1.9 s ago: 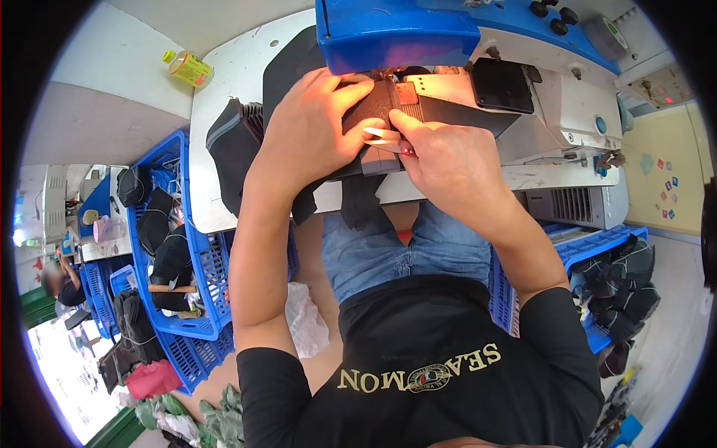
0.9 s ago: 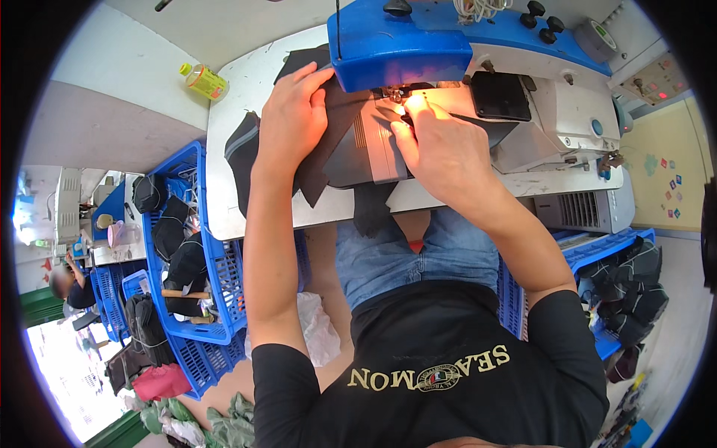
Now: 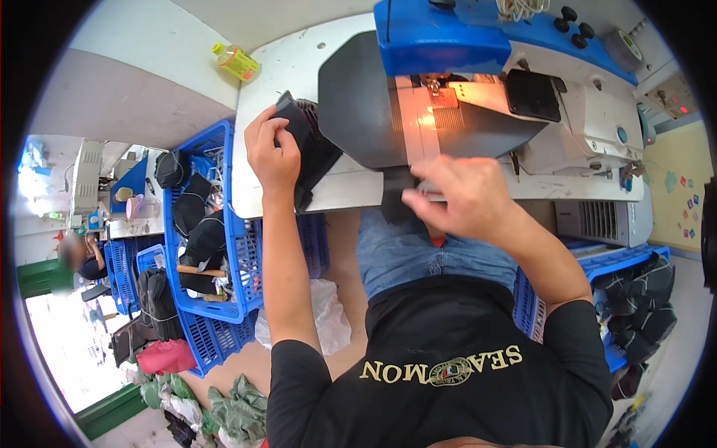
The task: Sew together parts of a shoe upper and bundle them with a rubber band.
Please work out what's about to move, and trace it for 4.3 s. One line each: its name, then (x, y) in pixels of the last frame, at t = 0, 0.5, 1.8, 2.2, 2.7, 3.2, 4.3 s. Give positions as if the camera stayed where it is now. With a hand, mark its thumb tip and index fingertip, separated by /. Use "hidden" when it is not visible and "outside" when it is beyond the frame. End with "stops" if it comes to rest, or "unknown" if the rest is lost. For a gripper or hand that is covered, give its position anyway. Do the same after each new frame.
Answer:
thread snips: (423, 193) (421, 187) (459, 202) (454, 186) (442, 184) (432, 175) (448, 140)
black shoe upper piece: (300, 140) (286, 140) stops
black shoe upper piece: hidden hidden (411, 158) (414, 144) (404, 141) (396, 132) (359, 117)
left hand: (278, 129)/(285, 119) (380, 143)/(374, 131) (388, 164)/(395, 148) (418, 141)/(415, 108) (408, 140)/(412, 110) (402, 121)/(414, 108) (411, 91)/(411, 68)
right hand: (413, 194)/(420, 171) (427, 193)/(424, 179) (441, 201)/(436, 166) (453, 189)/(440, 151) (445, 188)/(441, 152) (444, 179)/(434, 143) (442, 148)/(460, 134)

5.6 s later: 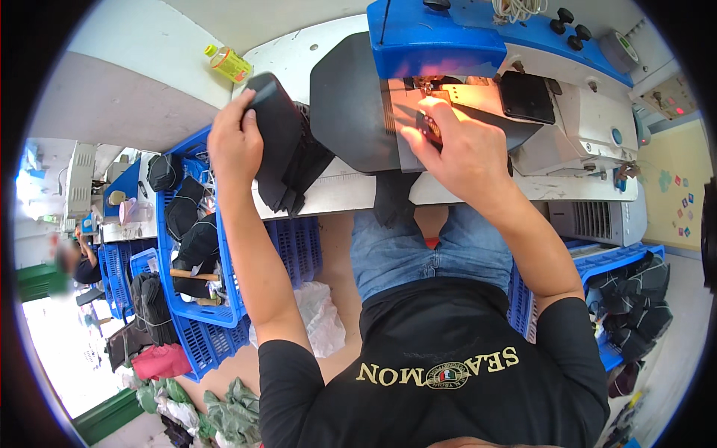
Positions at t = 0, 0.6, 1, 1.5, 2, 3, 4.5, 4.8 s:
thread snips: (421, 122) (423, 186) (419, 209) (460, 189) (450, 186) (427, 168) (425, 115) (413, 100)
black shoe upper piece: hidden hidden (324, 173) (404, 156) (406, 146) (394, 134) (357, 111) (354, 109)
left hand: (247, 109)/(251, 91) (381, 154)/(380, 142) (304, 178)/(310, 159) (402, 164)/(409, 135) (413, 146)/(410, 111) (398, 120)/(403, 107) (353, 78)/(344, 59) (342, 87)/(337, 71)
right hand: (415, 131)/(427, 109) (426, 194)/(420, 179) (425, 203)/(412, 191) (442, 189)/(432, 160) (445, 190)/(437, 149) (432, 177)/(438, 150) (427, 124)/(441, 112) (418, 114)/(429, 107)

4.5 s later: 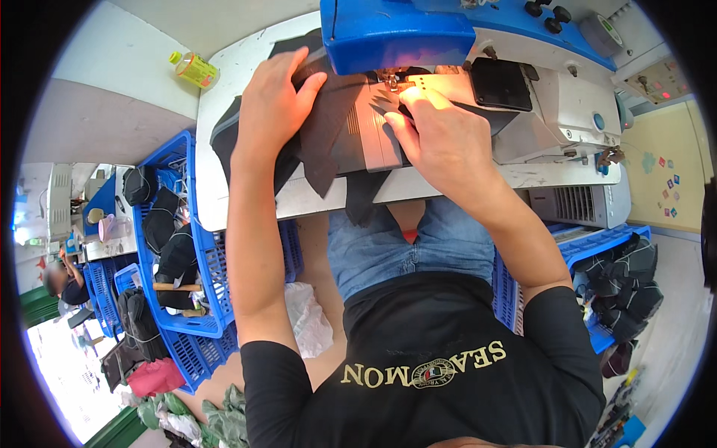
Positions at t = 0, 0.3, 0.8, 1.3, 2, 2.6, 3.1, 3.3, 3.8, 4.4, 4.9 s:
thread snips: (392, 110) (378, 95) (382, 117) (397, 188) (384, 179) (410, 217) (417, 181) (418, 173) (407, 173) (395, 158) (396, 147)
black shoe upper piece: (317, 112) (311, 112) (236, 143) (230, 147) stops
black shoe upper piece: hidden hidden hidden hidden hidden (320, 186) (368, 148) (369, 144) (367, 140) (353, 130) (351, 118)
left hand: (316, 75)/(305, 56) (303, 86)/(297, 70) (221, 122)/(220, 110) (345, 152)/(345, 139) (332, 138)/(326, 129) (282, 207)/(279, 180) (378, 143)/(369, 112) (381, 138)/(376, 106) (367, 132)/(376, 109) (364, 114)/(367, 100) (372, 122)/(365, 83)
right hand: (394, 119)/(409, 105) (384, 108)/(396, 100) (375, 128)/(386, 106) (402, 193)/(402, 183) (392, 185)/(387, 168) (404, 210)/(383, 181) (414, 186)/(402, 151) (421, 185)/(410, 147) (422, 180)/(405, 141) (408, 168)/(401, 133) (414, 156)/(406, 124)

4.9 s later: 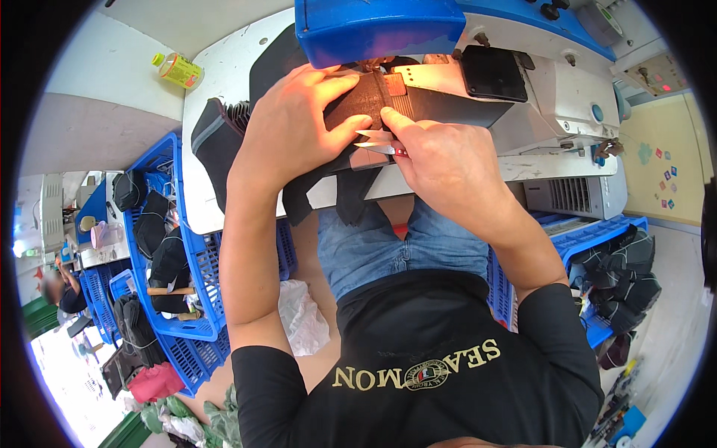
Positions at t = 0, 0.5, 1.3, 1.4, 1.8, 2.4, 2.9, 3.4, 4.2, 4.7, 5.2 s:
thread snips: (384, 142) (385, 144) (361, 83) (365, 88) (375, 197) (379, 175) (401, 221) (418, 192) (387, 182) (379, 151) (376, 140)
black shoe upper piece: (330, 114) (296, 111) (274, 108) (244, 120) (218, 156) (211, 154) stops
black shoe upper piece: hidden hidden hidden hidden hidden hidden (249, 213) (352, 149) (347, 128) (333, 120) (302, 116)
left hand: (358, 117)/(350, 75) (352, 78)/(341, 54) (286, 79)/(282, 55) (259, 89)/(262, 65) (220, 129)/(213, 112) (334, 138)/(329, 129) (243, 208)/(241, 184) (363, 142)/(353, 104) (353, 125)/(362, 107) (357, 118)/(354, 90) (348, 82)/(344, 58)
right hand: (404, 150)/(394, 117) (395, 152)/(391, 117) (370, 99)/(382, 90) (372, 103)/(382, 89) (386, 196)/(379, 180) (385, 181)/(381, 164) (389, 213)/(372, 186) (400, 191)/(391, 162) (400, 190)/(386, 145) (397, 156)/(389, 124) (384, 150)/(392, 128)

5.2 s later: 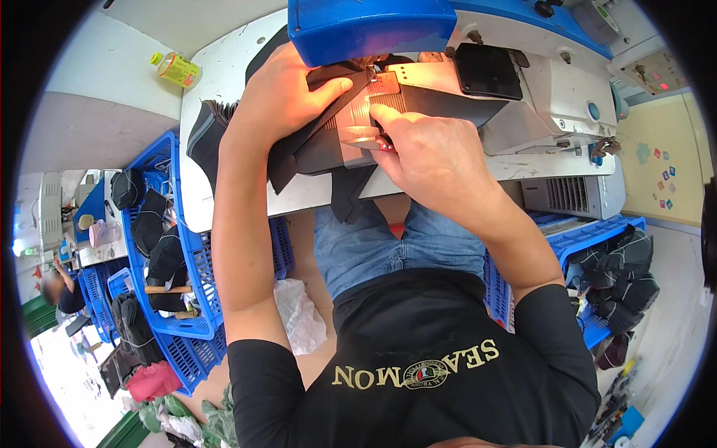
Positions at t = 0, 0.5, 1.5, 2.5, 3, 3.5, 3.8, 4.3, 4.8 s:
thread snips: (371, 138) (369, 94) (367, 207) (372, 179) (409, 207) (416, 186) (403, 190) (376, 175) (372, 142)
black shoe upper piece: (297, 114) (294, 108) (202, 154) stops
black shoe upper piece: hidden hidden hidden (283, 178) (346, 160) (351, 141) (346, 139) (333, 122) (322, 113)
left hand: (343, 81)/(339, 57) (290, 71)/(292, 52) (280, 141)/(274, 125) (272, 164)/(272, 149) (341, 161)/(330, 146) (364, 127)/(355, 92) (353, 134)/(351, 98) (339, 112)/(344, 95) (350, 108)/(342, 72)
right hand: (379, 148)/(386, 126) (373, 110)/(389, 96) (381, 204)/(373, 193) (384, 182)/(377, 170) (390, 207)/(378, 172) (401, 190)/(389, 145) (399, 192)/(382, 146) (388, 180)/(375, 136) (386, 148)/(381, 116)

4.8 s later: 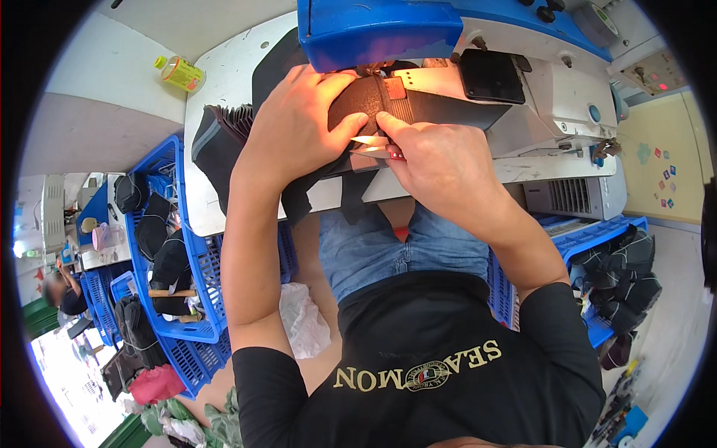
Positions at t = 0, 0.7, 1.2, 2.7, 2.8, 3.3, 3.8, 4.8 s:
thread snips: (379, 147) (386, 130) (367, 88) (666, 363) (663, 363) (665, 356) (424, 186) (424, 176)
black shoe upper piece: (330, 118) (292, 107) (296, 107) (220, 158) stops
black shoe upper piece: hidden hidden hidden hidden hidden (263, 202) (354, 156) (362, 144)
left hand: (357, 112)/(349, 77) (341, 64)/(335, 39) (292, 78)/(285, 59) (340, 135)/(335, 124) (334, 138)/(328, 127) (239, 209)/(235, 176) (352, 165)/(350, 145) (372, 136)/(366, 101)
right hand: (393, 152)/(387, 121) (382, 145)/(397, 117) (375, 101)/(387, 95) (659, 405)/(624, 382) (657, 405)/(624, 383) (658, 391)/(621, 372) (412, 190)/(399, 159) (417, 188)/(404, 143)

